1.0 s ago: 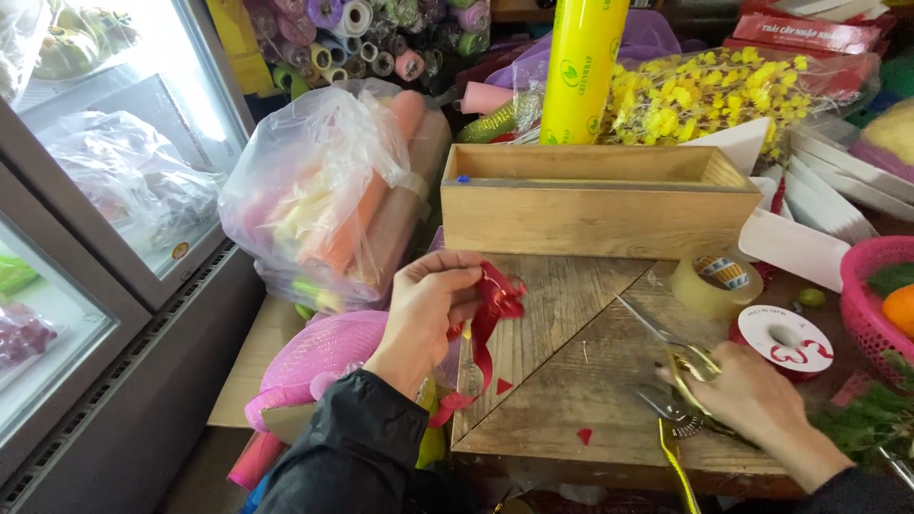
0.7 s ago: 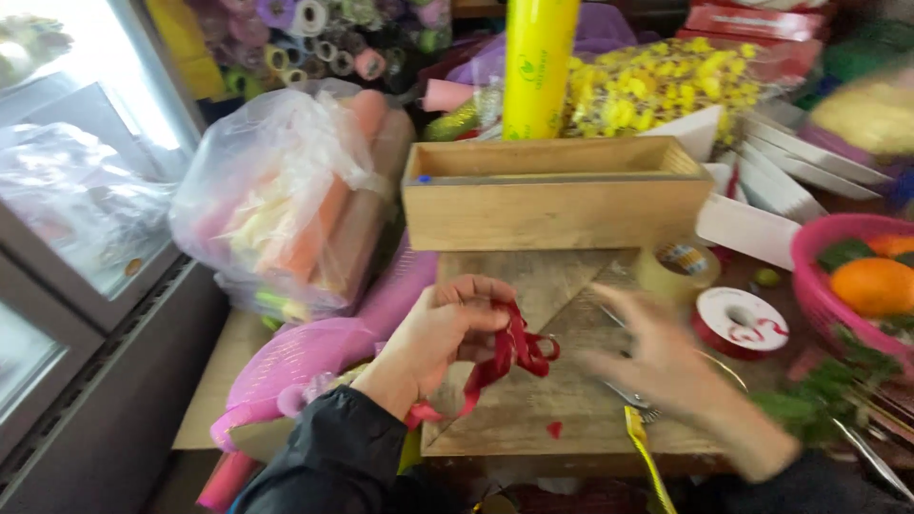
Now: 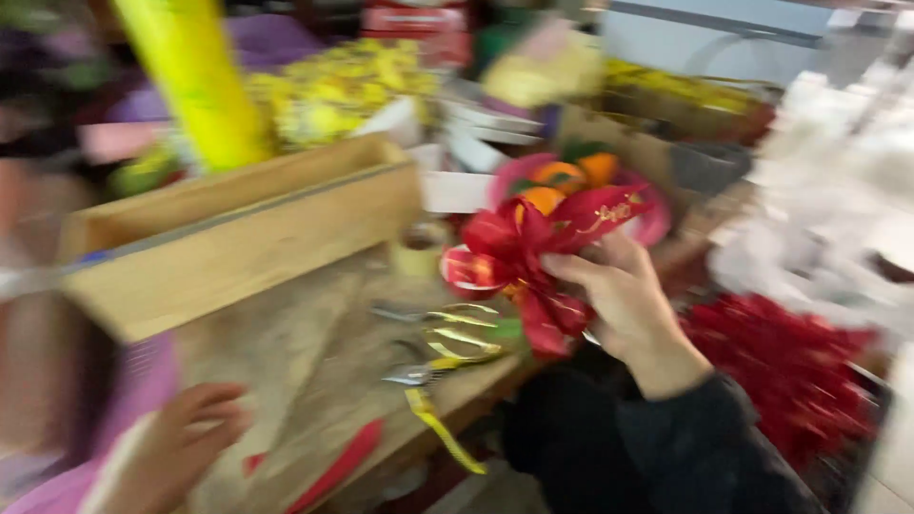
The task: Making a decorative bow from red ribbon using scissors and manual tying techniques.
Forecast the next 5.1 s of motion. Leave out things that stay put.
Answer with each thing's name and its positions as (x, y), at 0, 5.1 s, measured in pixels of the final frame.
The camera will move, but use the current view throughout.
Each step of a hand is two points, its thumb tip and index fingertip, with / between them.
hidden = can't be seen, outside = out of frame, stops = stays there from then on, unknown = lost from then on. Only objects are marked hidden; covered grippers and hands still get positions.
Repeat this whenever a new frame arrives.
long red ribbon with gold lettering: (337, 468) (15, 351)
left hand: (243, 422)/(243, 397) (18, 255)/(0, 241)
right hand: (543, 263)/(550, 234) (419, 321)/(410, 316)

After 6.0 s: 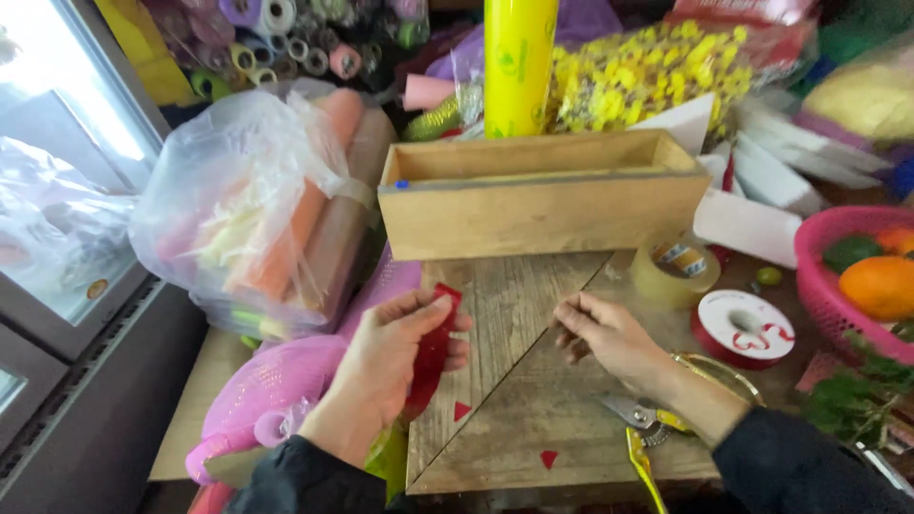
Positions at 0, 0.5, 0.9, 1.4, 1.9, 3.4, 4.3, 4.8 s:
long red ribbon with gold lettering: (433, 347) (524, 354) (554, 334) (571, 335) (583, 344) (555, 328) (562, 336) (562, 332)
thin metal wire: (583, 288) (607, 300) (479, 441) (476, 433) (479, 430) (595, 309) stops
left hand: (450, 306)/(453, 310) (557, 316)/(559, 314) (555, 343)/(557, 337) (561, 344)/(562, 347) (562, 339)/(564, 325) (554, 325)/(553, 330) (558, 316)/(550, 333) (554, 312)/(559, 325)
right hand: (562, 312)/(556, 326) (635, 290)/(595, 287) (682, 268)/(652, 260) (663, 280)/(674, 300) (678, 276)/(668, 290) (591, 341)/(592, 350) (595, 342)/(596, 347) (605, 333)/(602, 342)

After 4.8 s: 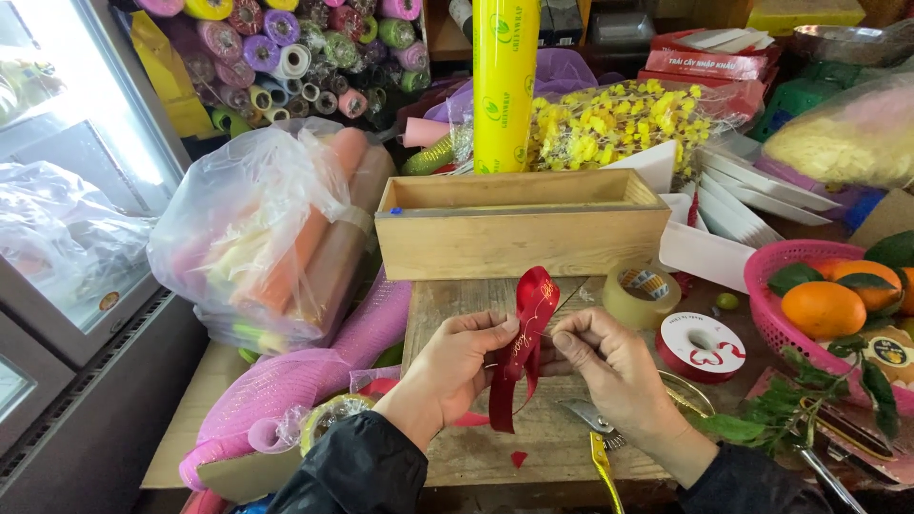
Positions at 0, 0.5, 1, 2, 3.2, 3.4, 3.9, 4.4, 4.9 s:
long red ribbon with gold lettering: (524, 337) (522, 343) (542, 347) (686, 292) (577, 425) (566, 435) (545, 390) (549, 378) (554, 374)
thin metal wire: (554, 313) (554, 311) (550, 330) hidden hidden hidden (542, 325) (539, 328) (540, 341)
left hand: (518, 320)/(522, 331) (517, 322)/(520, 331) (537, 332)/(535, 338) (512, 410)/(481, 419) (550, 456)/(575, 411) (585, 405)/(586, 427) (504, 330)/(472, 334) (523, 364)/(523, 334) (535, 378)/(534, 335)
right hand: (558, 337)/(556, 346) (558, 337)/(558, 345) (553, 336)/(536, 331) (759, 257)/(764, 257) outside outside (561, 366)/(549, 353) (563, 355)/(549, 361) (568, 354)/(555, 345)

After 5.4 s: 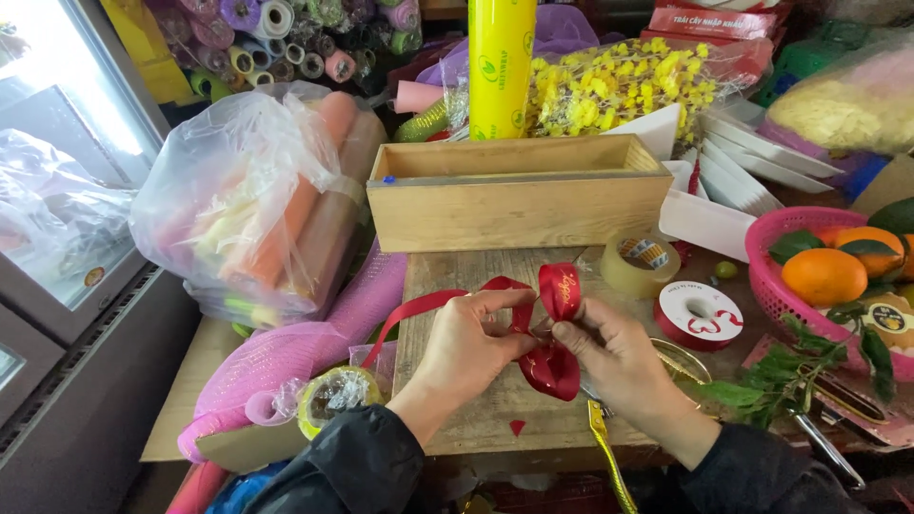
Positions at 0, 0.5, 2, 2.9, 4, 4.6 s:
long red ribbon with gold lettering: (551, 337) (558, 332) (577, 325) (572, 324) (576, 327) (568, 331)
thin metal wire: (540, 326) hidden hidden (559, 277) hidden (545, 298)
left hand: (537, 342)/(537, 294) (543, 342)/(542, 286) (523, 344)/(511, 327) (523, 342)/(542, 305) (533, 341)/(546, 297) (549, 351)/(564, 301)
right hand: (553, 327)/(544, 324) (566, 317)/(554, 317) (575, 326)/(566, 337) (574, 331)/(575, 347) (569, 328)/(555, 353) (560, 334)/(548, 327)

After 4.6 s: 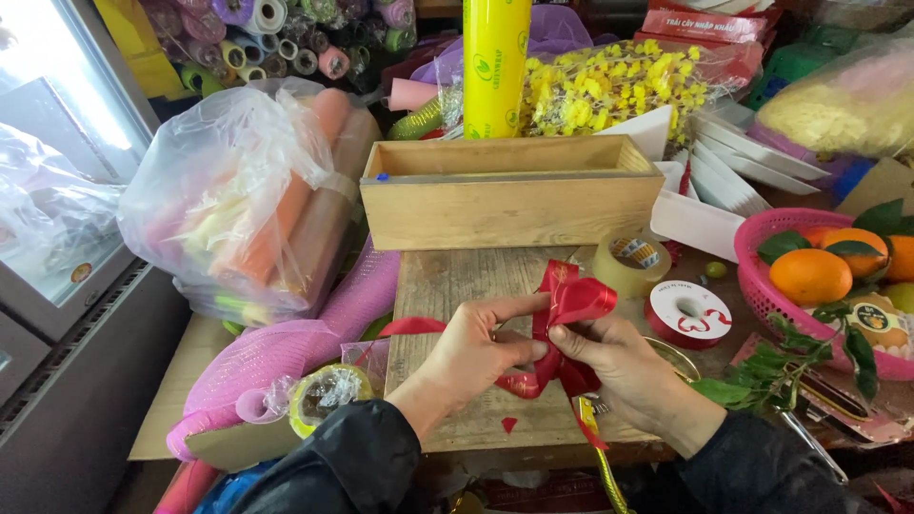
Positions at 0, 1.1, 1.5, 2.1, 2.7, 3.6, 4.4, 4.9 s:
long red ribbon with gold lettering: (563, 330) (684, 312) (534, 281) (510, 431) (532, 348) (552, 317) (546, 325) (560, 324)
thin metal wire: (540, 297) hidden hidden hidden (523, 304) (528, 298) (529, 300) (541, 284)
left hand: (543, 350)/(558, 300) (450, 394)/(434, 382) (424, 167)/(437, 171) (550, 368)/(561, 433) (491, 291)/(462, 293) (503, 325)/(511, 302) (521, 336)/(526, 300) (526, 335)/(530, 291)

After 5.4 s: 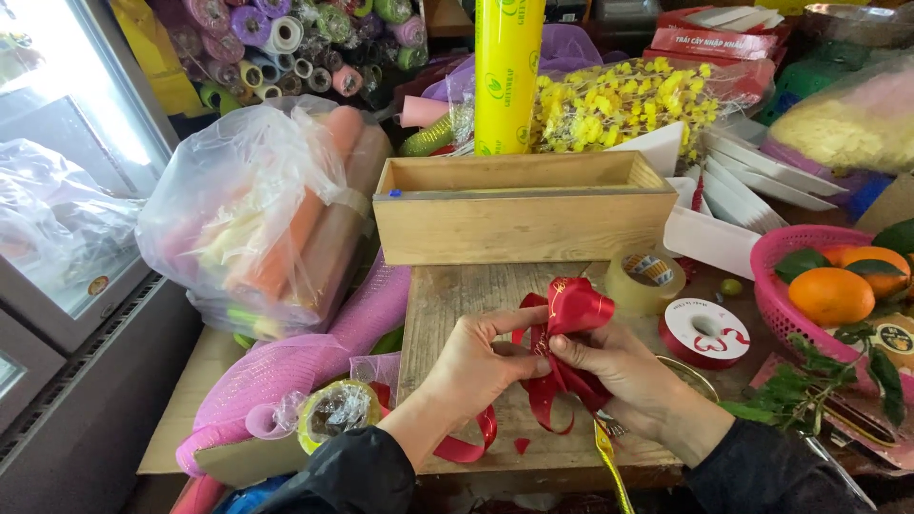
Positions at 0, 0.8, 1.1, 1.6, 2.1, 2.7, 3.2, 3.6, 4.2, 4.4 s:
long red ribbon with gold lettering: (566, 344) (587, 350) (586, 342) (581, 344) (570, 343) (580, 339) (577, 353) (587, 338) (779, 264) (659, 364)
left hand: (549, 366)/(557, 314) (523, 346)/(523, 349) (520, 334)/(505, 322) (533, 354)/(548, 329) (539, 358)/(552, 326) (542, 348)/(548, 309) (559, 370)/(571, 323) (546, 372)/(539, 288) (482, 380)/(509, 376) (494, 352)/(522, 346)
right hand: (553, 343)/(540, 332) (576, 345)/(573, 355) (586, 343)/(574, 345) (576, 341)/(564, 343) (560, 345)/(562, 360) (572, 338)/(559, 335) (561, 351)/(555, 343) (565, 330)/(568, 352) outside/(898, 202) (714, 303)/(679, 247)

